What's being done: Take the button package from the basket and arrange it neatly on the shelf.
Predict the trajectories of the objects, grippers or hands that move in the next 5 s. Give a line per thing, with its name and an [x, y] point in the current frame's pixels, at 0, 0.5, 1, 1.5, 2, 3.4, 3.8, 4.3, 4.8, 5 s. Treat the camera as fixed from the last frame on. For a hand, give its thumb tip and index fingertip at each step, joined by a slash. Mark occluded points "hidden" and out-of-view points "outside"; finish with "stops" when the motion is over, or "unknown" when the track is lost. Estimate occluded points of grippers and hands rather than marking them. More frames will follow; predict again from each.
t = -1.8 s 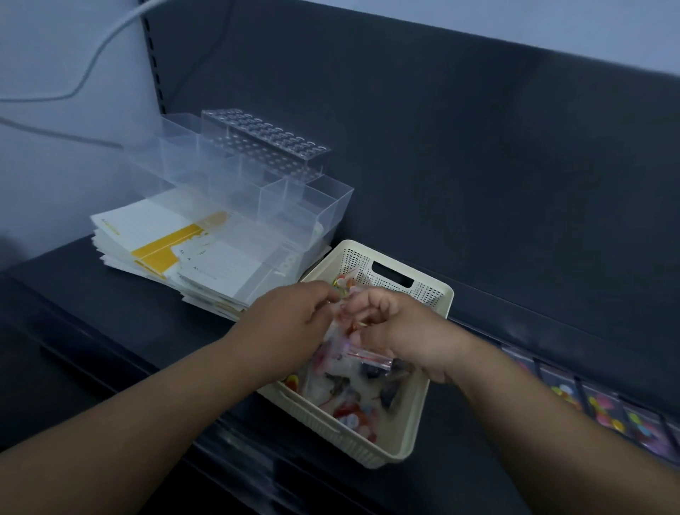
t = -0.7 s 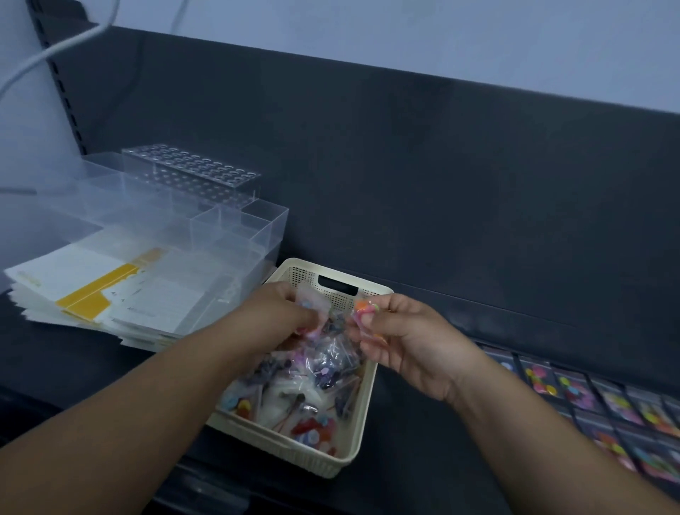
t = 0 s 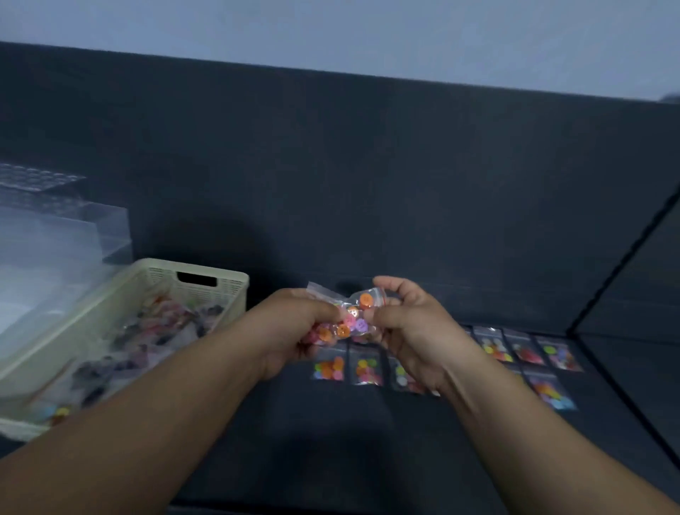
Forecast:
clear bag of orange and pink buttons: [367, 305] [534, 320] [593, 352] [606, 396] [595, 397] [576, 402] [576, 402] [576, 402] hidden hidden
clear bag of pink, purple and orange buttons: [331, 321] [473, 342] [511, 353] [533, 357] [544, 366] [315, 419] [317, 417] stops
left hand: [344, 316]/[344, 313] [501, 326]/[495, 327] [520, 355]/[527, 355] [528, 364]/[537, 354] [541, 370]/[543, 362] [297, 411]/[288, 383] [313, 424]/[322, 399] [302, 397]/[313, 360] [152, 344]/[157, 312] [97, 334]/[104, 302]
right hand: [358, 318]/[364, 282] [497, 331]/[497, 325] [577, 354]/[583, 356] [593, 389]/[606, 390] [593, 384]/[607, 379] [340, 412]/[340, 405] [332, 432]/[321, 404] [332, 401]/[315, 378] [210, 352]/[195, 321] [166, 328]/[158, 303]

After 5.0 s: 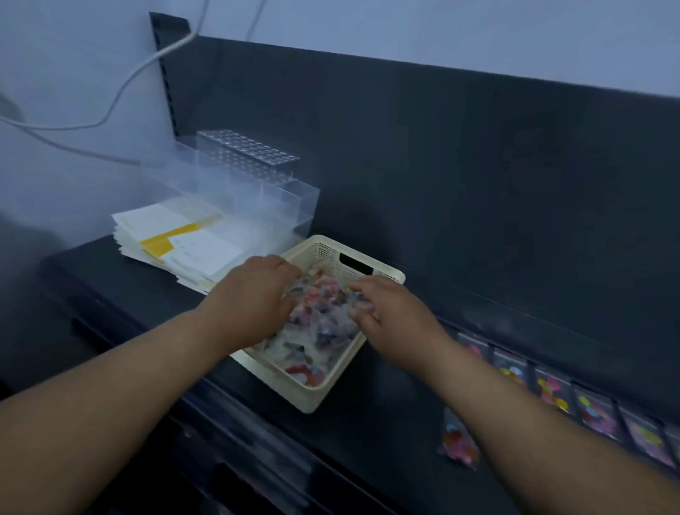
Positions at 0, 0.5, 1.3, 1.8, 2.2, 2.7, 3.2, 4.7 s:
clear bag of green, red and blue buttons: hidden hidden [319, 270] [325, 248] [338, 258] [339, 255] [411, 285] [519, 477]
clear bag of yellow, white and pink buttons: hidden hidden hidden [320, 274] [333, 285] [327, 279] [378, 295] [503, 416]
left hand: [300, 292]/[305, 267] [291, 279]/[302, 258] [291, 282]/[301, 260] [320, 266]/[318, 253] [307, 297]/[315, 277] [325, 289]/[327, 277] [408, 287]/[405, 287] [488, 419]/[499, 417]
right hand: [350, 305]/[344, 281] [319, 280]/[331, 259] [312, 286]/[312, 279] [310, 259]/[314, 252] [327, 269]/[325, 258] [335, 265]/[338, 253] [407, 279]/[413, 281] [530, 496]/[506, 472]

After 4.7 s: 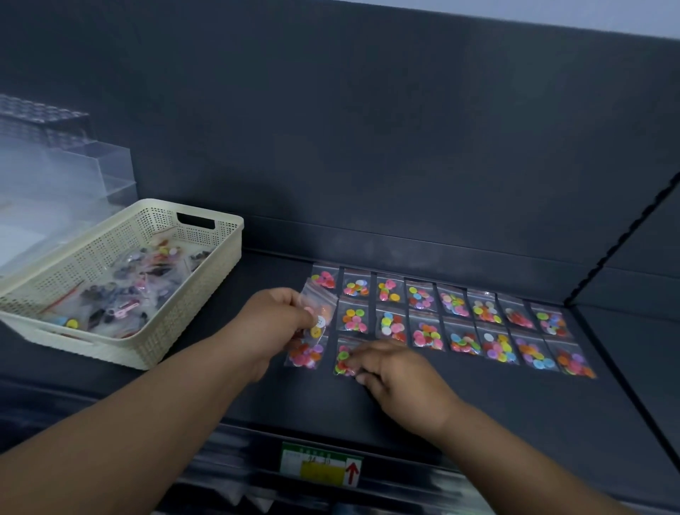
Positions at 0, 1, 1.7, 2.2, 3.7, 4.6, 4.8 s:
clear bag of green, red and blue buttons: [346, 359] [361, 363] [358, 363] stops
clear bag of yellow, white and pink buttons: [318, 313] [400, 359] [385, 364] [389, 369] stops
clear bag of multicolored buttons: hidden hidden hidden hidden [146, 243] [207, 223] [263, 252]
clear bag of mostly orange buttons: hidden hidden hidden hidden hidden [192, 226] [262, 224]
left hand: [313, 321]/[316, 316] [362, 345]/[365, 332] [357, 358]/[360, 353] [353, 339]/[357, 325] [98, 247]/[114, 221] [198, 211]/[201, 215] [278, 235]/[274, 235]
right hand: [358, 371]/[342, 360] [406, 360]/[409, 340] [399, 381]/[381, 369] [385, 342]/[371, 337] [165, 250]/[156, 250] [229, 217]/[221, 223] [277, 237]/[274, 243]

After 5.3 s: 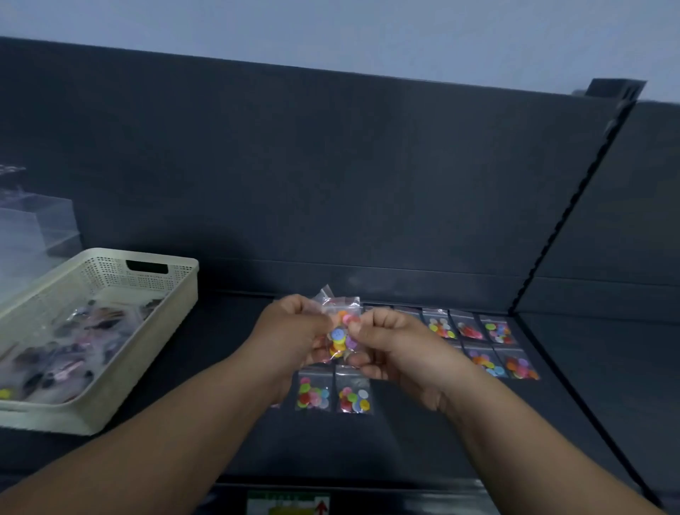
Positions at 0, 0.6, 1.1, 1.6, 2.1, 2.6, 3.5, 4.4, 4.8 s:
clear bag of multicolored buttons: [341, 333] [404, 398] [400, 396] [393, 396] [397, 400] stops
clear bag of mostly orange buttons: [325, 301] [361, 341] [363, 346] [369, 348] [412, 353] [434, 400] [433, 401] hidden hidden
left hand: [339, 321]/[329, 317] [350, 346]/[356, 341] [358, 348]/[358, 345] [357, 354]/[365, 347] [404, 359]/[406, 355] [400, 392]/[407, 393] [395, 385]/[397, 375] [49, 314]/[54, 283] [11, 316]/[21, 292]
right hand: [342, 326]/[352, 333] [413, 384]/[414, 385] [403, 376]/[408, 381] [398, 396]/[395, 393] [418, 350]/[421, 340] [441, 389]/[448, 379] [434, 376]/[427, 378] [121, 308]/[116, 276] [75, 310]/[76, 286]

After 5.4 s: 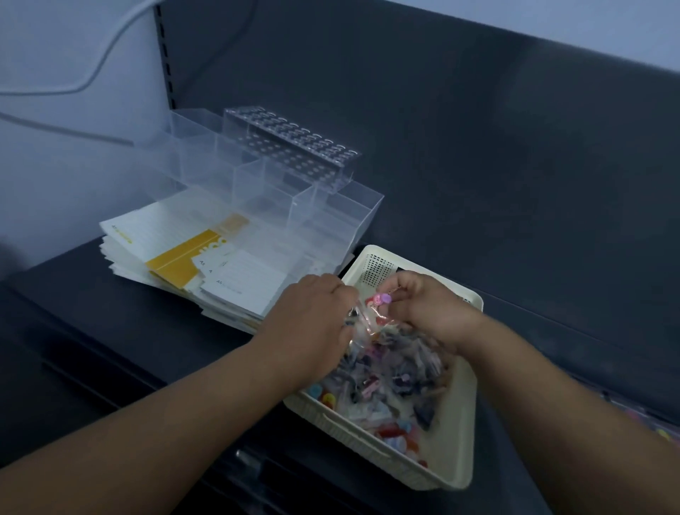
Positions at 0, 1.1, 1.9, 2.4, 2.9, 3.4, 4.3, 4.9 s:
clear bag of red, blue and pink buttons: hidden hidden [464, 337] outside outside outside outside outside
clear bag of pink and purple buttons: [377, 308] [362, 303] [423, 295] [625, 392] outside outside outside outside
left hand: [361, 317]/[364, 281] [361, 302]/[364, 293] [419, 304]/[424, 302] [629, 420]/[634, 398] outside outside outside outside
right hand: [378, 314]/[377, 302] [372, 359]/[365, 345] [438, 306]/[453, 306] outside/[661, 409] outside outside outside outside

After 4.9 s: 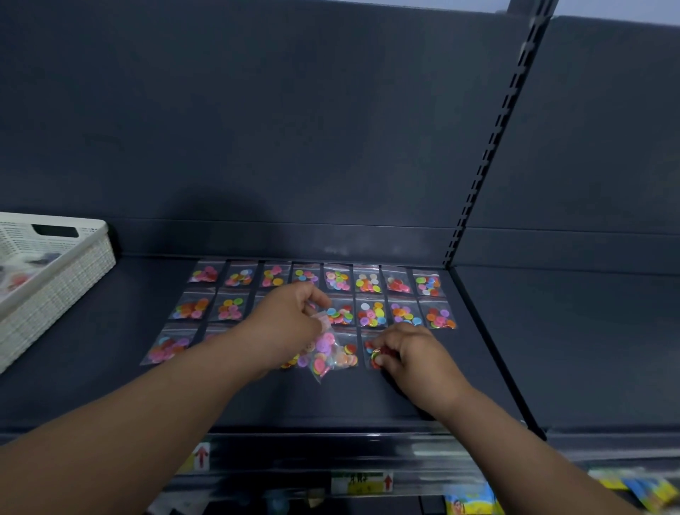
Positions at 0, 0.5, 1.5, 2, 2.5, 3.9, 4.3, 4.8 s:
clear bag of red, blue and pink buttons: [374, 351] [371, 349] [395, 358] [391, 350] [389, 347] [361, 351] hidden hidden
clear bag of pink and purple buttons: [321, 348] [329, 343] [434, 353] [417, 353] [410, 350] hidden hidden hidden
left hand: [323, 323]/[333, 309] [326, 319]/[337, 304] [384, 358]/[401, 351] [389, 376]/[404, 353] [389, 370]/[405, 351] [216, 265]/[216, 218] outside outside
right hand: [375, 350]/[366, 337] [374, 347]/[367, 335] [441, 352]/[443, 337] [421, 354]/[408, 341] [418, 344]/[402, 340] [260, 260]/[248, 245] outside outside

